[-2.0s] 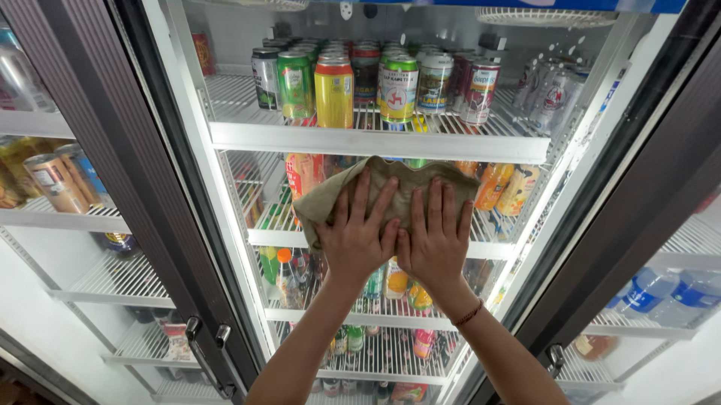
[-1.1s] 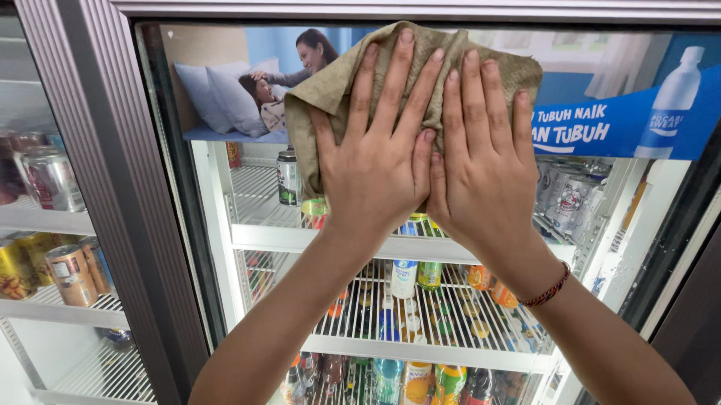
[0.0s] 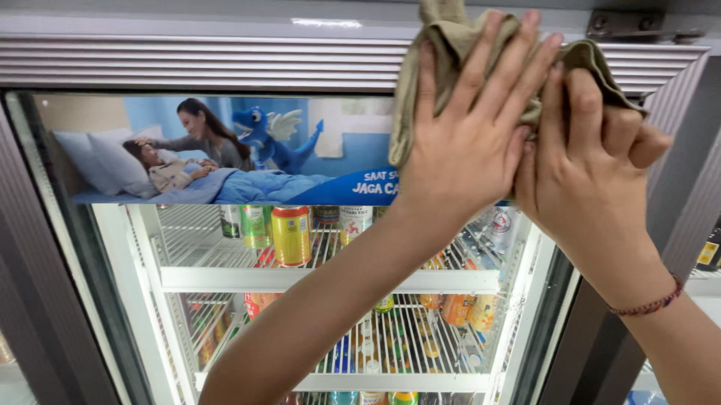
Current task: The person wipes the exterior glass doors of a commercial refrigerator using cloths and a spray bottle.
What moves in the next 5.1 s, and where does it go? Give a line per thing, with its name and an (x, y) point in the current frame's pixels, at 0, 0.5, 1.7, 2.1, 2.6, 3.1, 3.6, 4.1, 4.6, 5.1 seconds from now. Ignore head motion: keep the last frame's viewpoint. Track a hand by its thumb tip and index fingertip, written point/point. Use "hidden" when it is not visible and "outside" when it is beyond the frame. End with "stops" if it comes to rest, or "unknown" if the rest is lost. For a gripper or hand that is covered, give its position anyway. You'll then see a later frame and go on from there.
olive green cloth: (507, 84) (515, 250) (365, 161) (271, 304) (201, 110) (95, 136) (181, 323) outside (337, 270) (390, 377)
left hand: (520, 126)/(550, 42) (522, 291)/(552, 239) (356, 185)/(362, 144) (268, 318)/(272, 278) (205, 143)/(211, 91) (85, 187)/(70, 133) (184, 333)/(181, 297) outside/(279, 390) (358, 301)/(362, 274) (400, 385)/(401, 360)
right hand: (537, 137)/(564, 86) (525, 297)/(555, 260) (378, 206)/(398, 157) (280, 332)/(300, 283) (201, 171)/(236, 115) (117, 191)/(121, 126) (192, 346)/(209, 307) outside/(292, 391) (369, 290)/(392, 256) (398, 397)/(407, 361)

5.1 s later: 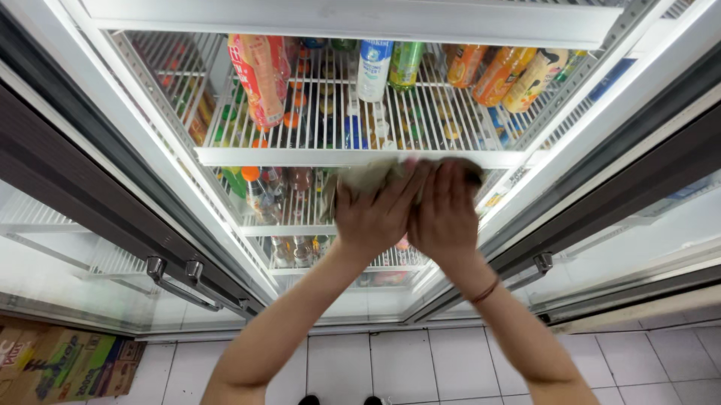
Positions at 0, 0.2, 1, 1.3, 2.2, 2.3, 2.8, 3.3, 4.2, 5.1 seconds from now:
olive green cloth: (403, 180) (389, 36) (552, 60) (500, 236) (452, 276) (446, 274) (466, 176) (381, 274) (320, 263) (309, 282)
left hand: (418, 191)/(423, 161) (520, 44)/(525, 12) (611, 107)/(642, 58) (510, 238)/(527, 217) (453, 278)/(463, 267) (446, 281)/(458, 271) (475, 212)/(487, 189) (378, 280)/(389, 267) (315, 269)/(320, 250) (314, 295)/(312, 278)
right hand: (409, 199)/(427, 162) (528, 64)/(561, 10) (609, 115)/(684, 54) (502, 251)/(516, 221) (456, 286)/(465, 266) (443, 283)/(459, 266) (464, 211)/(511, 177) (386, 288)/(394, 268) (332, 274)/(332, 256) (323, 297)/(322, 281)

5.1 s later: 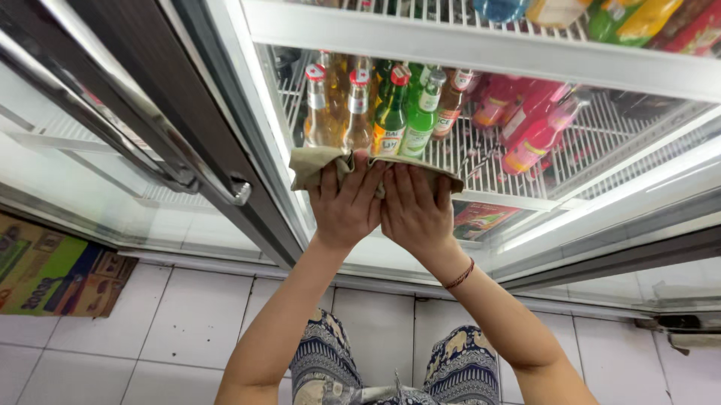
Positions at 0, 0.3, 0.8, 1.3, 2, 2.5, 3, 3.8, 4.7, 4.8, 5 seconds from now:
olive green cloth: (372, 171) (380, 214) outside (542, 115) outside (631, 132) (575, 227) (497, 231) (380, 233) (370, 138) (330, 142)
left hand: (378, 190)/(378, 163) (398, 235)/(383, 201) outside (547, 144)/(629, 119) outside (634, 166)/(699, 154) (552, 230)/(614, 250) (498, 246)/(537, 243) (395, 233)/(398, 215) (392, 165)/(384, 140) (361, 177)/(346, 153)
right hand: (388, 199)/(390, 172) (400, 238)/(396, 211) (686, 257)/outside (706, 245)/outside outside (715, 287)/outside (692, 302)/outside (616, 305)/(635, 273) (508, 283)/(518, 259) (484, 281)/(490, 258) (458, 275)/(462, 254)

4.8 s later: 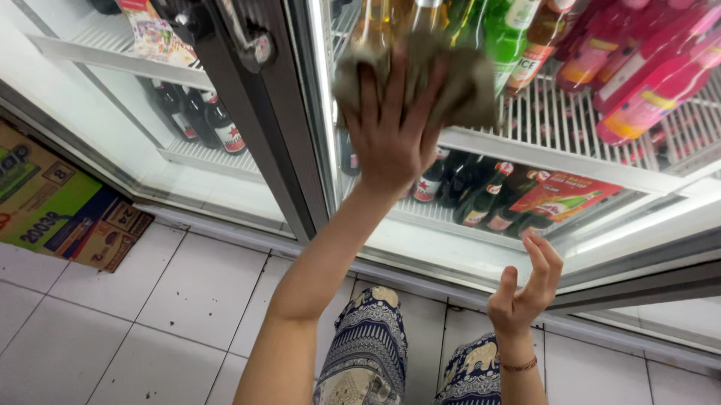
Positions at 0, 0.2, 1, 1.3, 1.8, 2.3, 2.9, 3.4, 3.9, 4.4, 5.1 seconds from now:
olive green cloth: (415, 84) (372, 89) (360, 237) (391, 206) (405, 244) (462, 225) (545, 221) (455, 283) outside hidden hidden
left hand: (433, 120)/(429, 87) (397, 133)/(386, 103) (369, 245)/(374, 235) (413, 215)/(416, 203) (411, 251)/(431, 250) (459, 238)/(484, 232) (529, 235)/(552, 221) (454, 304)/(469, 291) outside outside unknown
right hand: (514, 264)/(525, 239) (485, 255)/(492, 231) (458, 270)/(461, 248) (461, 282)/(467, 261) (490, 297)/(499, 275) (515, 285)/(528, 268) (528, 293)/(541, 279) (527, 313)/(540, 299) outside unknown

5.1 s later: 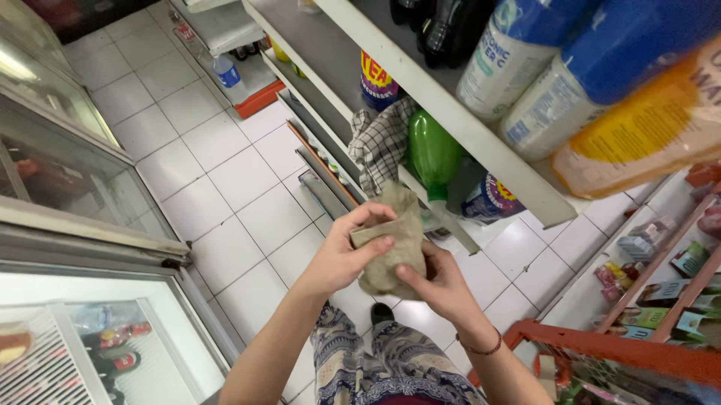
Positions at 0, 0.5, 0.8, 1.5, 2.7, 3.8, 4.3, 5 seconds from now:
olive green cloth: (391, 245) (382, 224) (378, 212) (317, 64) (317, 49) (303, 38) (237, 34) (237, 34)
black-and-white checkered cloth: (381, 144) (397, 124) (376, 120) (238, 95) (291, 66) (246, 67) (78, 100) outside
left hand: (385, 239)/(389, 221) (392, 163)/(373, 99) (356, 153)/(363, 109) (232, 128)/(227, 101) (284, 97)/(280, 76) (245, 98)/(238, 80) (72, 143)/(24, 117) outside
right hand: (397, 268)/(393, 251) (394, 229)/(391, 228) (390, 230)/(391, 229) (325, 76)/(352, 50) (325, 56)/(325, 47) (298, 66)/(312, 41) (133, 141)/(137, 84) (33, 327)/outside

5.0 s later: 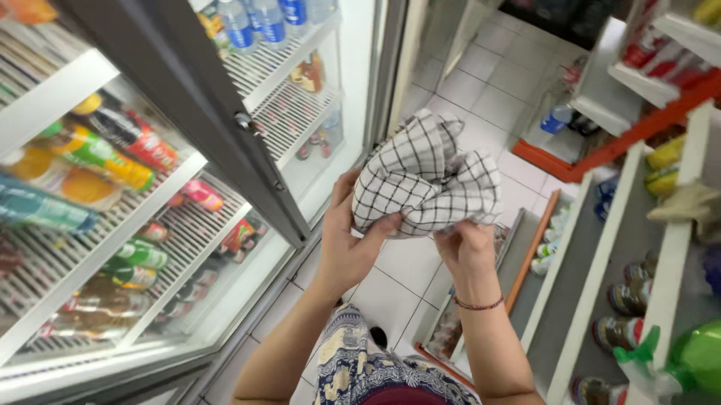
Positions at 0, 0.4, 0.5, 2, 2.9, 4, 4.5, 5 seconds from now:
black-and-white checkered cloth: (426, 180) (134, 326) (79, 341) hidden hidden hidden hidden hidden
left hand: (399, 221)/(384, 180) (134, 331)/(98, 278) (77, 356)/(14, 304) unknown
right hand: (453, 218)/(457, 169) (164, 300)/(118, 249) (113, 305)/(74, 262) unknown

